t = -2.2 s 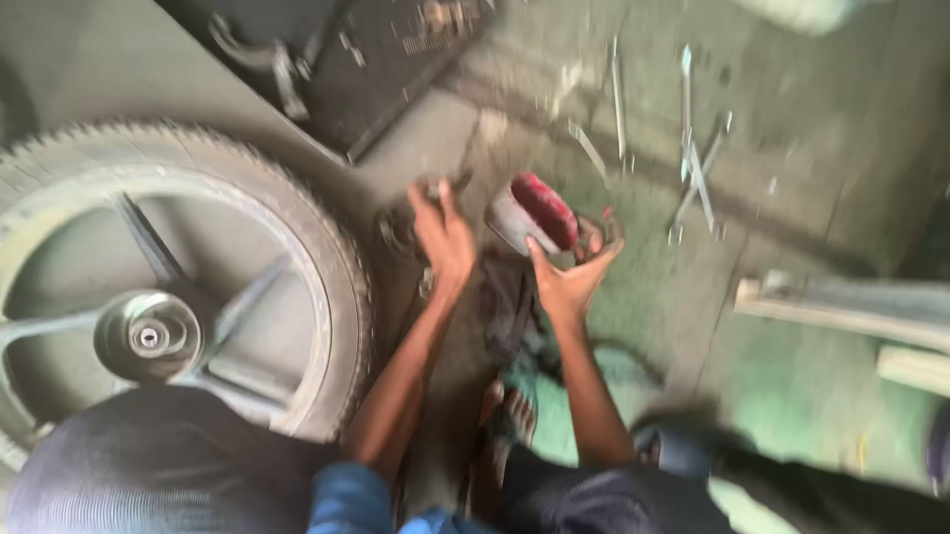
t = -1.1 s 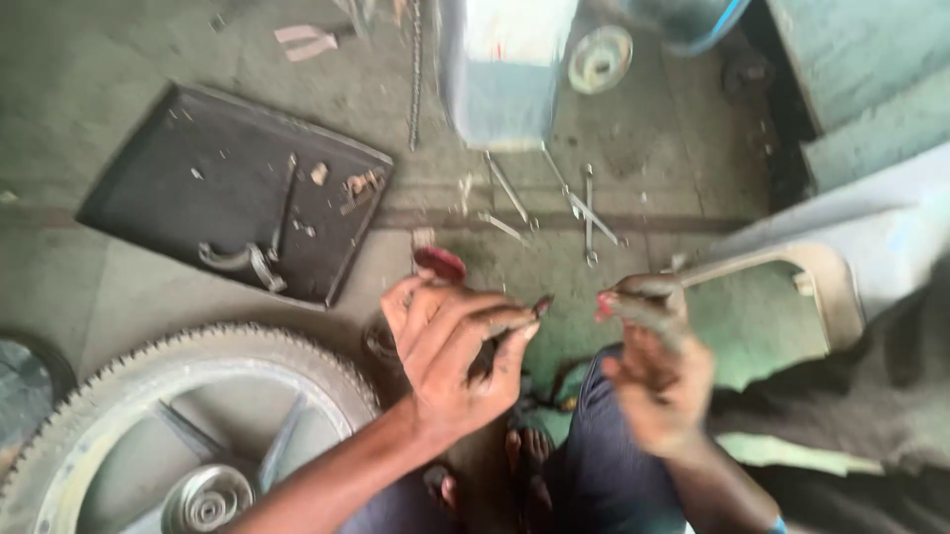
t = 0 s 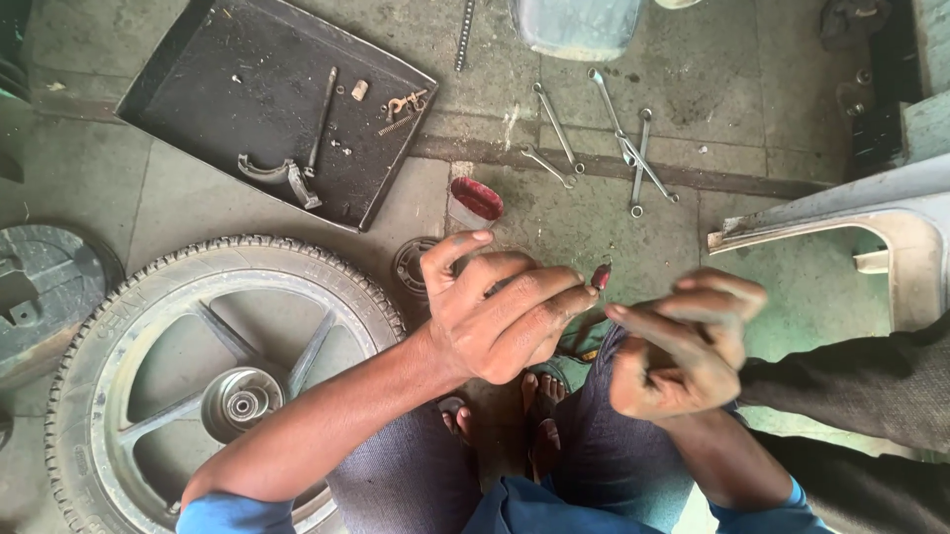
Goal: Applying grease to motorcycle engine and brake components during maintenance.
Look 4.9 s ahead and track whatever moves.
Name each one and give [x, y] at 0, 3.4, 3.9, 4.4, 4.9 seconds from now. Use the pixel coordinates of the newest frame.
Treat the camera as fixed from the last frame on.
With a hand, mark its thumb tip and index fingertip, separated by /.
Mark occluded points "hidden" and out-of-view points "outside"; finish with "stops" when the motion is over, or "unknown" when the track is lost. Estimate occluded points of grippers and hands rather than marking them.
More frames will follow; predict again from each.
small hooked brake spring: [600, 277] hidden hidden hidden [560, 349]
right hand: [633, 332]/[620, 307] [647, 395]/[636, 377] [563, 456]/[534, 409] [548, 464]/[523, 404] [687, 493]/[612, 355]

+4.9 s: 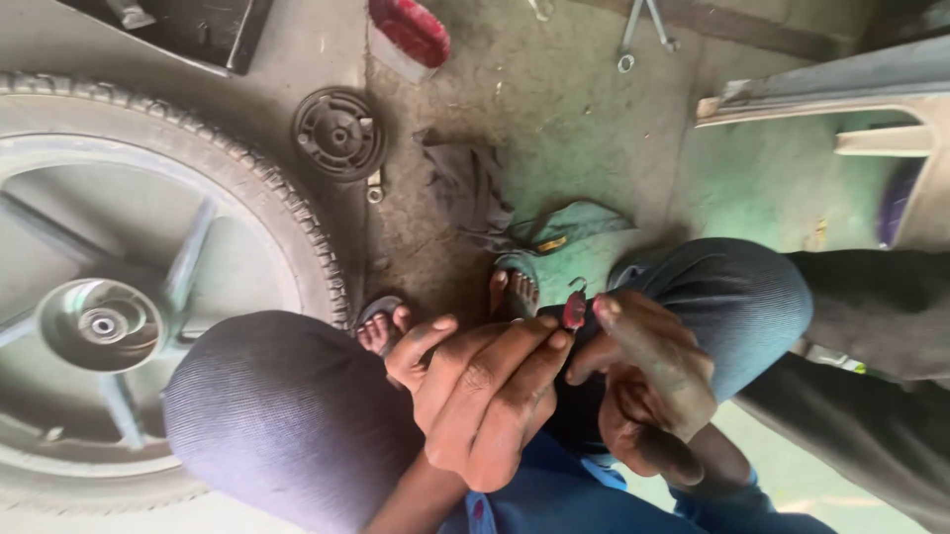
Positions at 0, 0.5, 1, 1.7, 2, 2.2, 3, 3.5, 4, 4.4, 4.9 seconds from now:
small hooked brake spring: [573, 310] [571, 305] [601, 317] [588, 316] [591, 319] [615, 325] [627, 334] [631, 332] [596, 288] [586, 288] [599, 297]
left hand: [547, 327]/[554, 332] [552, 327]/[544, 322] [569, 365]/[587, 348] [569, 380]/[583, 346] [568, 376]/[583, 352] [573, 374]/[586, 363] [596, 391]/[611, 365] [617, 369]/[627, 358] [584, 304]/[573, 296] [574, 303]/[566, 302] [584, 313]/[582, 309]
right hand: [705, 484]/[622, 312] [755, 456]/[662, 343] [697, 511]/[792, 339] [691, 471]/[797, 330] [715, 465]/[818, 339] [760, 462]/[872, 322] [717, 446]/[797, 331] [773, 519]/[871, 360] [648, 478]/[800, 354] [699, 463]/[786, 359] [598, 451]/[638, 285]

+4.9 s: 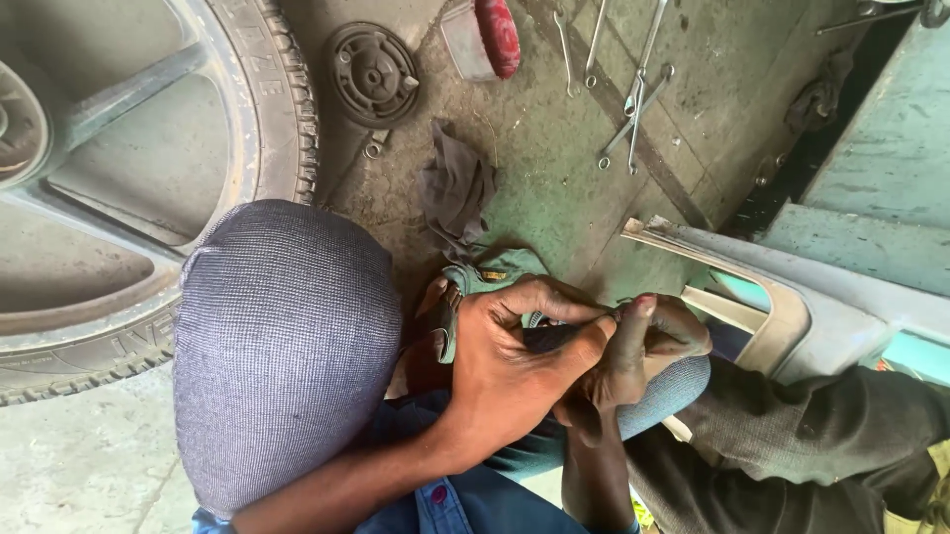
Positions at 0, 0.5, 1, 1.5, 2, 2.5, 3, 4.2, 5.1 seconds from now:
small grey tub of red grease: [481, 40] [481, 40] [481, 40] [481, 40] [481, 40] [481, 40] [481, 40] [481, 40] [474, 238]
small hooked brake spring: [619, 310] [615, 307] [618, 313] [612, 315] [628, 331] [622, 330] [602, 311] [432, 263] [458, 156]
left hand: [598, 321]/[596, 317] [592, 320]/[594, 322] [594, 320]/[596, 318] [586, 328]/[584, 330] [608, 352]/[598, 356] [595, 340]/[603, 341] [576, 324]/[578, 318] [420, 289]/[431, 286] [443, 156]/[436, 135]
right hand: [596, 461]/[668, 309] [612, 469]/[625, 326] [609, 416]/[645, 324] [629, 469]/[626, 323] [666, 521]/[634, 366] [615, 451]/[630, 336] [570, 380]/[612, 299] unknown

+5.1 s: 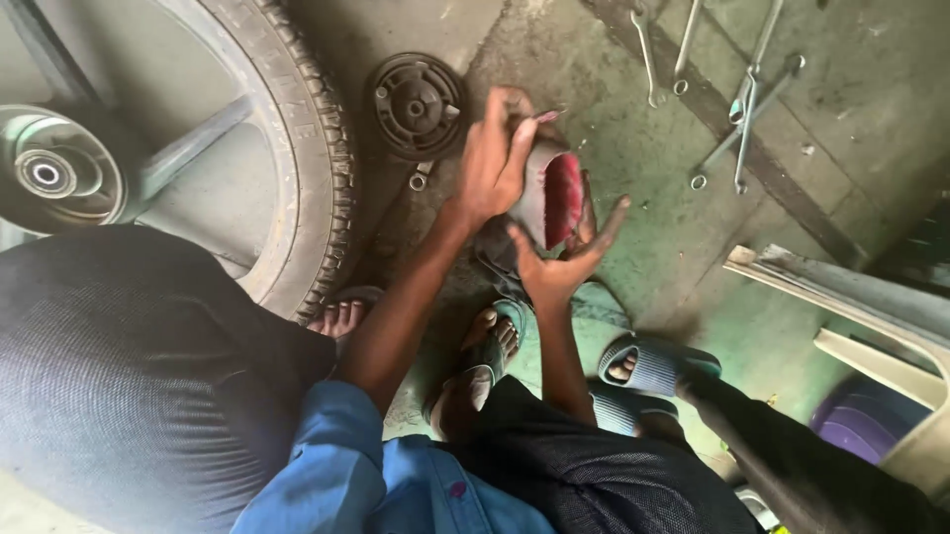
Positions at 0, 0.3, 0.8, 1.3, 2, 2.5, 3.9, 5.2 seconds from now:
small grey tub of red grease: [549, 196] [567, 203] [573, 210] [570, 208] [552, 64] [555, 86] stops
small hooked brake spring: [545, 117] [577, 130] [582, 150] [575, 161] [496, 5] outside [625, 330] [615, 333]
left hand: [530, 116]/[527, 98] [555, 128]/[549, 111] [566, 150]/[560, 130] [565, 160]/[560, 144] [493, 12]/outside outside [596, 334]/[589, 339] [588, 338]/[590, 335]
right hand: [520, 226]/[638, 203] [555, 255]/[591, 212] [564, 256]/[562, 236] [560, 243]/[564, 232] [646, 311]/[643, 199] [797, 402]/[830, 272] [645, 499]/[629, 345] [550, 480]/[725, 407]

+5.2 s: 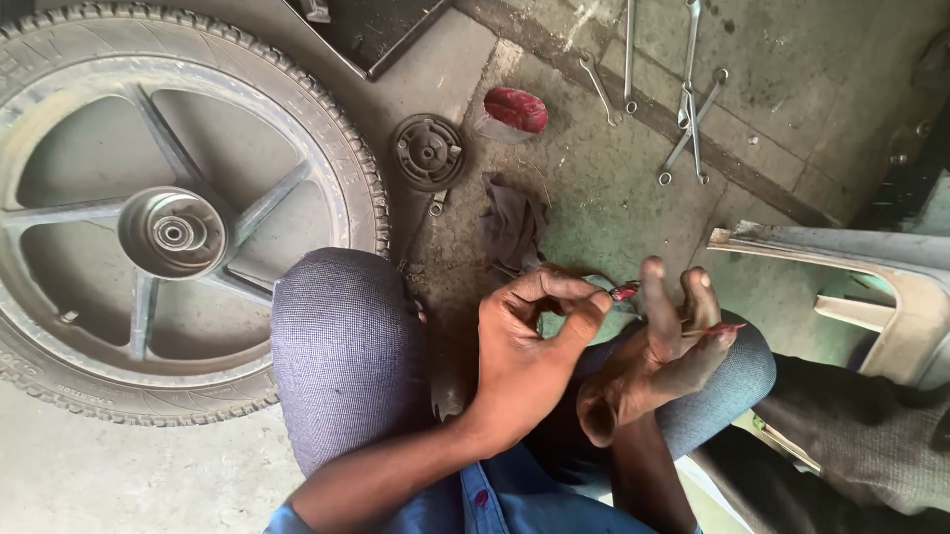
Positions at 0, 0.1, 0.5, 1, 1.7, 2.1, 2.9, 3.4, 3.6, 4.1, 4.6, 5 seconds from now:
small hooked brake spring: [623, 292] [627, 291] [613, 286] [607, 281] [619, 281] [622, 285] [618, 288] [627, 298] [631, 305] [655, 318] [663, 328] [667, 336]
left hand: [602, 302]/[603, 300] [607, 305]/[603, 301] [593, 296]/[590, 298] [593, 294]/[595, 303] [605, 303]/[602, 296] [610, 308]/[605, 303] [595, 301]/[598, 298] [599, 306]/[604, 311] [602, 311]/[610, 314] [641, 344]/[630, 328] [648, 346]/[634, 333] [654, 347]/[643, 337]
right hand: [598, 430]/[734, 323] [603, 431]/[739, 320] [611, 432]/[700, 335] [619, 412]/[679, 330] [582, 323]/[638, 295] [602, 396]/[688, 336] [614, 399]/[633, 304] [599, 433]/[659, 327] [625, 357]/[664, 312] [644, 452]/[700, 342] [679, 436]/[693, 329] [712, 459]/[704, 336]

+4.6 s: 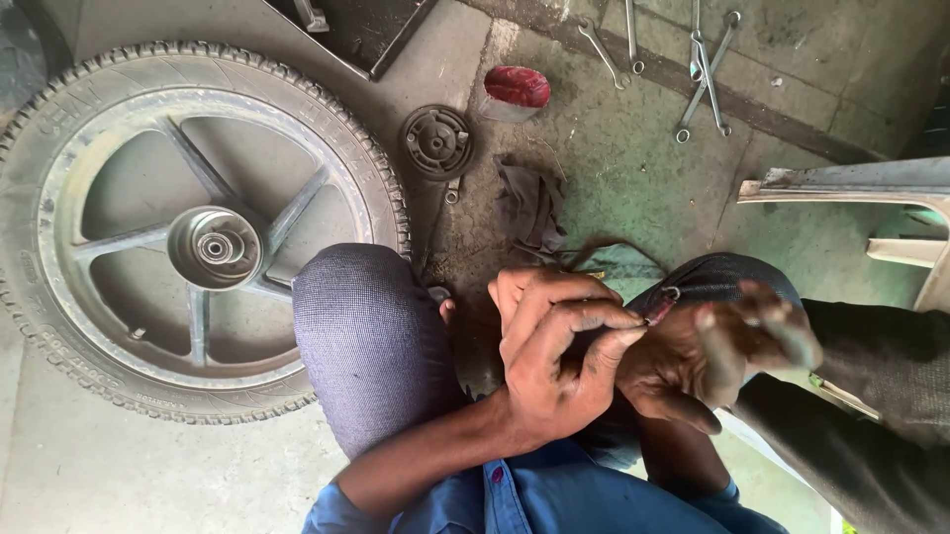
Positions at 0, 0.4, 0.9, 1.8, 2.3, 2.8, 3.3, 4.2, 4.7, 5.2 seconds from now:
small hooked brake spring: [659, 310] [665, 318] [664, 324] [658, 329] [626, 267] [617, 262] [595, 258] [603, 278] [610, 285] [625, 286]
left hand: [645, 330]/[628, 318] [652, 331]/[638, 321] [649, 361]/[656, 358] [703, 322]/[693, 328] [603, 277]/[594, 275] [586, 275]/[597, 281] [575, 277]/[581, 275] [591, 294]/[592, 288] [600, 298]/[588, 290] [614, 304]/[605, 298]
right hand: [694, 422]/[698, 307] [730, 447]/[711, 314] [739, 367]/[816, 322] [725, 457]/[807, 354] [733, 459]/[827, 365] [683, 268]/[689, 255] [644, 306]/[661, 275] [619, 403]/[686, 327] [624, 403]/[657, 311] [662, 417]/[718, 340]

